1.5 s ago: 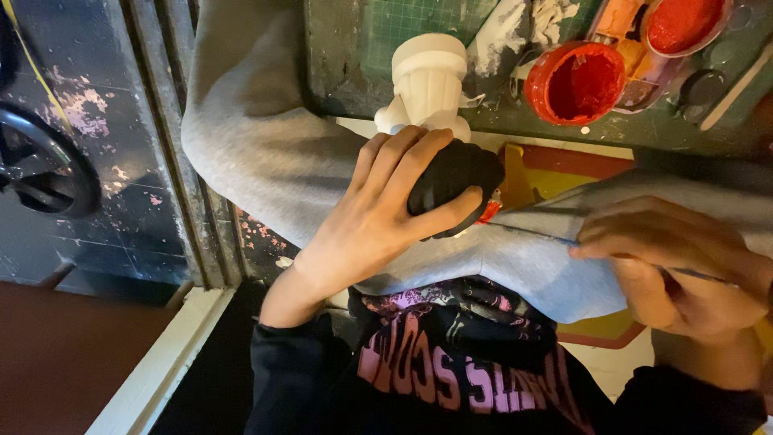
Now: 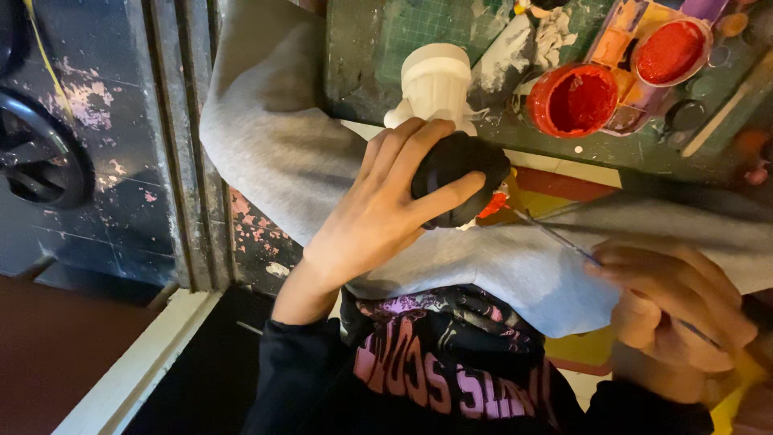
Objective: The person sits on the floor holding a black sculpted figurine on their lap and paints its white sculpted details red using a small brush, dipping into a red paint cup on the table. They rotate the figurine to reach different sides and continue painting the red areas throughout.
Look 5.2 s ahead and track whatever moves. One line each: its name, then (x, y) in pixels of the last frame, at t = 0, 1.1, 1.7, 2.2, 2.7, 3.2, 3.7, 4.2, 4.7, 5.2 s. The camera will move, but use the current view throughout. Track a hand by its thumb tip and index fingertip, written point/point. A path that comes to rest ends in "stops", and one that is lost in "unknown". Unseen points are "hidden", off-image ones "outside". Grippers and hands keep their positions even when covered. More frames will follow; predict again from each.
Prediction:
black-haired white figurine with red rose: (451, 145) (446, 140) (447, 141) (448, 140) (448, 141) (448, 141) (448, 141) (440, 160) (427, 170) (426, 167)
thin blue paintbrush: (611, 271) (579, 286) (601, 281) (582, 286) (573, 292) (569, 292) (578, 294) (618, 263) (577, 259) (569, 258)
left hand: (429, 208)/(480, 179) (423, 221)/(472, 168) (425, 224)/(477, 170) (423, 217)/(477, 169) (421, 219)/(479, 171) (422, 218)/(480, 171) (421, 223)/(479, 172) (410, 230)/(459, 187) (427, 240)/(438, 199) (427, 233)/(437, 194)
right hand: (615, 281)/(608, 272) (588, 293)/(584, 279) (598, 270)/(593, 264) (590, 290)/(588, 280) (581, 294)/(580, 280) (570, 285)/(572, 271) (588, 289)/(589, 279) (617, 275)/(617, 257) (619, 262)/(596, 259) (596, 268)/(584, 260)

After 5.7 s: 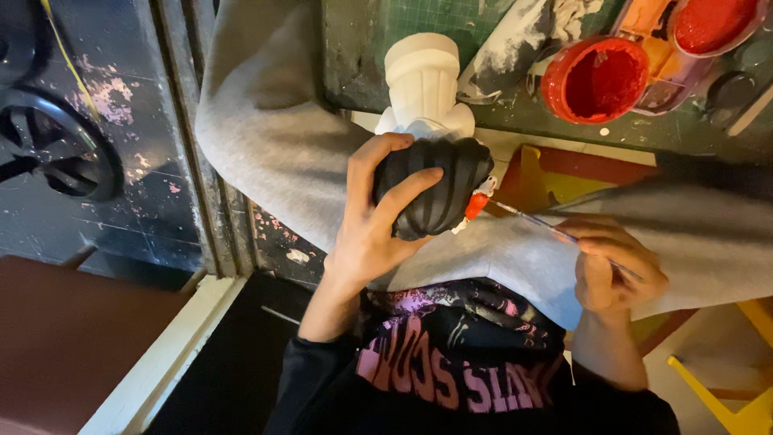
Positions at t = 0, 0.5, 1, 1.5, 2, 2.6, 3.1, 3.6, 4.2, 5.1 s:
black-haired white figurine with red rose: (430, 146) (433, 148) (438, 152) (446, 162) (447, 165) stops
thin blue paintbrush: (564, 234) (584, 261) (602, 274) (600, 284) (591, 286) (583, 276) (595, 260) (605, 228) (604, 217) (605, 226)
left hand: (438, 221)/(436, 172) (440, 225)/(444, 175) (440, 226)/(454, 183) (437, 233)/(468, 200) (440, 232)/(471, 208) (440, 234)/(477, 214) (435, 235)/(473, 216) stops
right hand: (595, 252)/(587, 240) (601, 284)/(603, 263) (623, 290)/(614, 270) (604, 300)/(604, 274) (606, 280)/(596, 265) (587, 285)/(585, 264) (592, 253)/(585, 240) (615, 234)/(593, 227) (616, 220)/(605, 207) (615, 231)/(602, 220)

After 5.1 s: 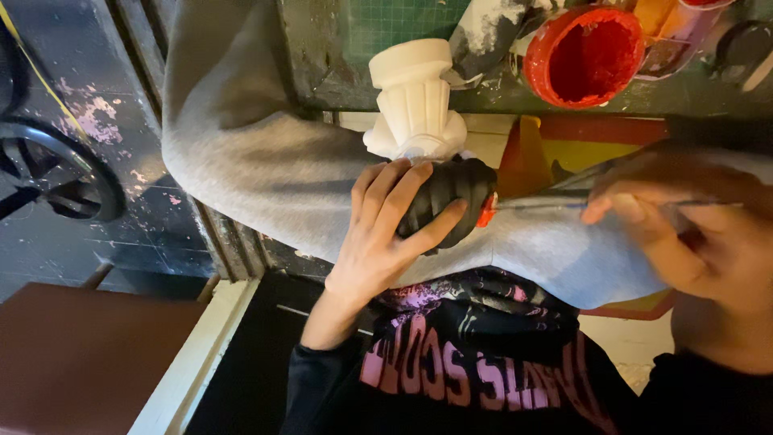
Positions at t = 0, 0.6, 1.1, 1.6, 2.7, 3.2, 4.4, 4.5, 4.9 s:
black-haired white figurine with red rose: (432, 158) (430, 158) (429, 158) (397, 148) (394, 147) (394, 144) (392, 140) stops
thin blue paintbrush: (610, 203) (615, 195) (617, 195) (587, 229) (547, 270) (552, 252) (576, 238) (580, 239) (571, 245)
left hand: (431, 229)/(463, 209) (429, 227)/(460, 207) (427, 228)/(456, 207) (417, 216)/(389, 180) (419, 216)/(387, 177) (420, 218)/(386, 176) (418, 213)/(386, 171) stops
right hand: (621, 207)/(606, 196) (631, 183)/(618, 183) (645, 202)/(629, 191) (626, 230)/(611, 223) (561, 270)/(557, 269) (571, 269)/(567, 255) (588, 240)/(581, 228) (591, 233)/(577, 226) (595, 237)/(577, 228)

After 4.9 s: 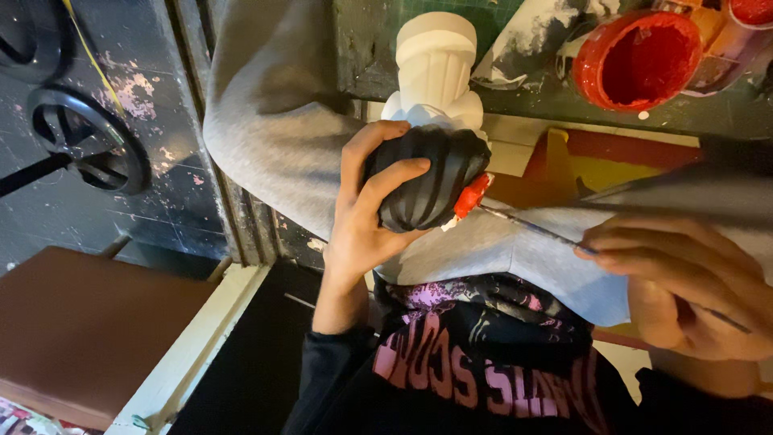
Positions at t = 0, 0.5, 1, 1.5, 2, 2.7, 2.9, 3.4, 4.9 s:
thin blue paintbrush: (605, 260) (606, 257) (613, 258) (613, 265) (599, 275) (596, 272) (586, 282) (577, 295) (581, 281)
right hand: (631, 254)/(613, 243) (627, 262)/(606, 245) (634, 260)/(612, 244) (635, 272)/(619, 254) (631, 275)/(613, 257) (618, 310)/(606, 270) (598, 316)/(580, 266) (602, 315)/(584, 282) (631, 301)/(621, 284)

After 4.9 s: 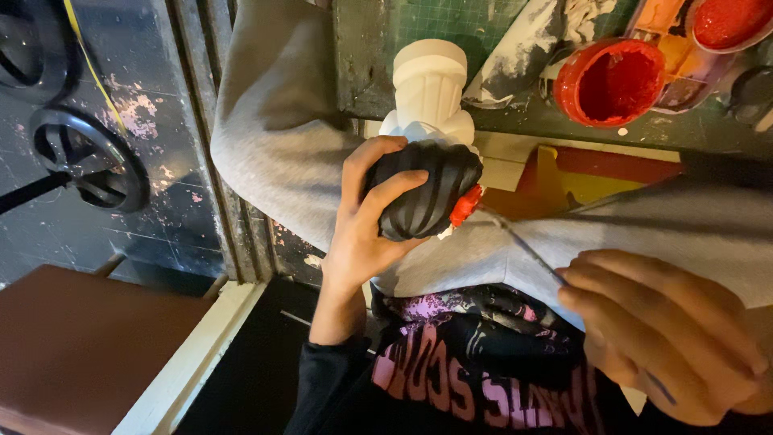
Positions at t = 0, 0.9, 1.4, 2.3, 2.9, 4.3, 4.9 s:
black-haired white figurine with red rose: (429, 150) (439, 179) (437, 177) (435, 177) (435, 176) (425, 147) (470, 223)
thin blue paintbrush: (570, 289) (596, 267) (587, 275) (586, 276) (588, 271) (633, 245) (607, 327)
left hand: (442, 225)/(421, 175) (439, 238)/(443, 220) (445, 238)/(440, 218) (440, 240)/(436, 217) (439, 240)/(437, 214) (439, 218)/(400, 137) (450, 296)/(439, 197)
right hand: (618, 307)/(607, 290) (631, 276)/(616, 266) (617, 281)/(601, 271) (619, 282)/(601, 272) (619, 275)/(605, 264) (681, 265)/(660, 251) (642, 378)/(654, 347)

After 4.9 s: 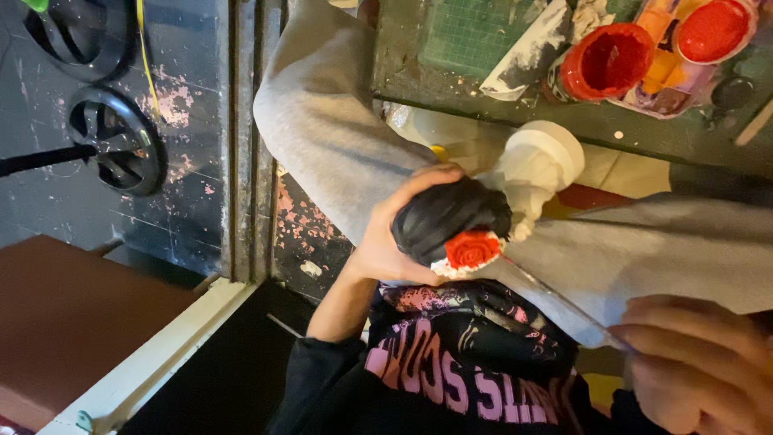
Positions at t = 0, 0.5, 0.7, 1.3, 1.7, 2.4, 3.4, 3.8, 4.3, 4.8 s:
black-haired white figurine with red rose: (477, 208) (509, 231) (519, 230) (517, 213) (524, 204) (534, 209) (545, 230) (546, 228) stops
thin blue paintbrush: (598, 326) (598, 356) (615, 367) (742, 200) outside (757, 88) (652, 354) (653, 359) (656, 361) (682, 359)
left hand: (450, 278)/(451, 181) (466, 298)/(485, 199) (474, 298)/(496, 198) (480, 269)/(506, 180) (488, 258)/(513, 170) (502, 263)/(525, 178) (516, 291)/(539, 189) (520, 289)/(541, 186) (526, 289)/(543, 189) (526, 284)/(540, 189)
right hand: (630, 377)/(642, 348) (644, 407)/(638, 384) (637, 401)/(638, 375) outside/(749, 202) outside/(766, 120) outside/(765, 97) (648, 355)/(656, 352) (634, 369)/(647, 352) (659, 390)/(660, 354) (683, 359)/(675, 339)

